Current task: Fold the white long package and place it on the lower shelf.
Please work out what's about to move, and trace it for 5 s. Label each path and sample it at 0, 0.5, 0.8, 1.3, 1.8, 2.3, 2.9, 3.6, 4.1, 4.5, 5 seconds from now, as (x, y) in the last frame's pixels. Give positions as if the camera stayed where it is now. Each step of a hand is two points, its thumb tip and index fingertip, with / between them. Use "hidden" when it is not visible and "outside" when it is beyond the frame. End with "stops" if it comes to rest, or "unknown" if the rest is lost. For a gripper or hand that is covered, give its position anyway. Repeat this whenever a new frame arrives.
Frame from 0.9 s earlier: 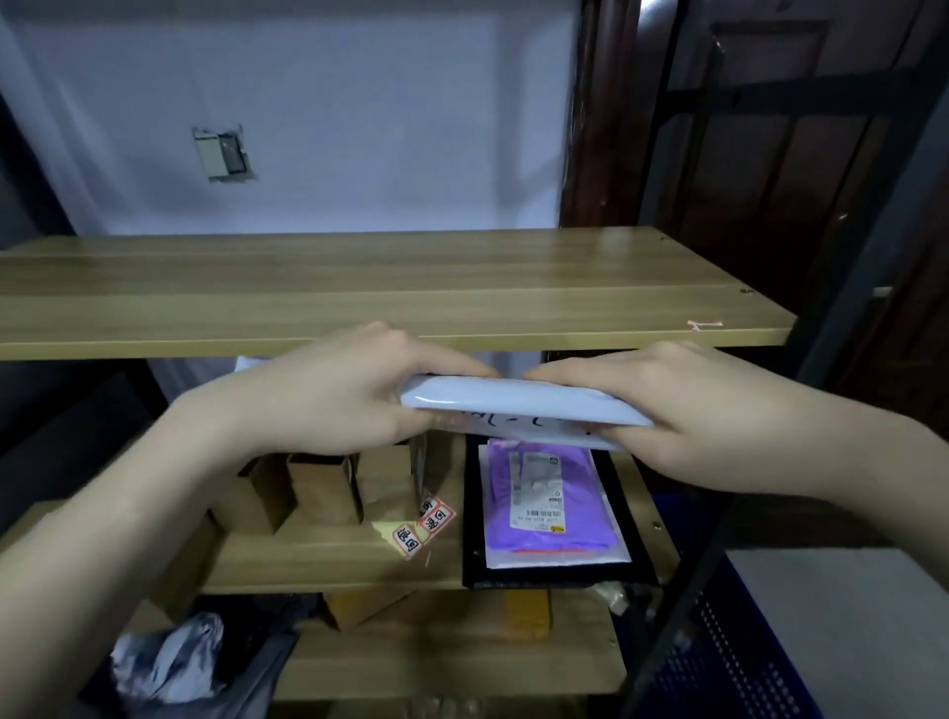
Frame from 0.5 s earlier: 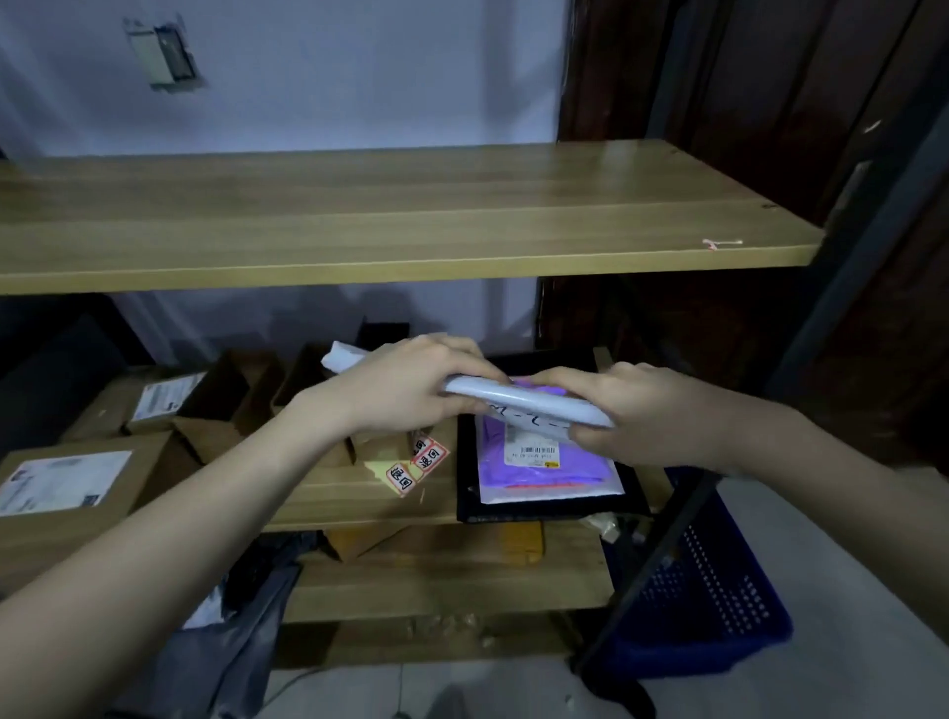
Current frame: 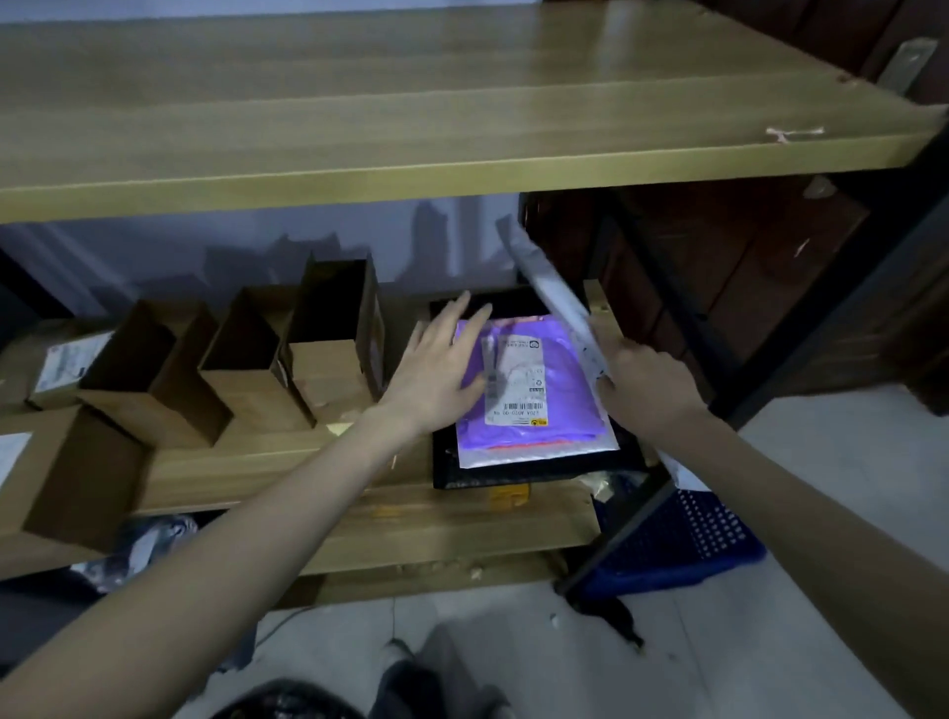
long white plastic package: (589, 353) (582, 369) (590, 374) (588, 377) (571, 375) (578, 367) (713, 499) outside outside outside (724, 433)
stack of purple, white and black mailers: (528, 390) (528, 390) (528, 390) (516, 390) (507, 399) (507, 394) (602, 572) outside outside (886, 389) (685, 448)
left hand: (485, 372)/(485, 302) (498, 371)/(474, 344) (500, 373)/(432, 344) (498, 377)/(419, 349) (492, 387)/(426, 335) (486, 373)/(441, 301) (572, 568)/(467, 454) outside outside (888, 381)/(821, 327) (686, 448)/(652, 425)
right hand: (606, 370)/(594, 305) (577, 346)/(590, 349) (570, 367)/(606, 345) (553, 354)/(592, 359) (526, 376)/(592, 334) (530, 363)/(582, 308) (645, 531)/(683, 391) outside outside outside (727, 445)/(723, 414)

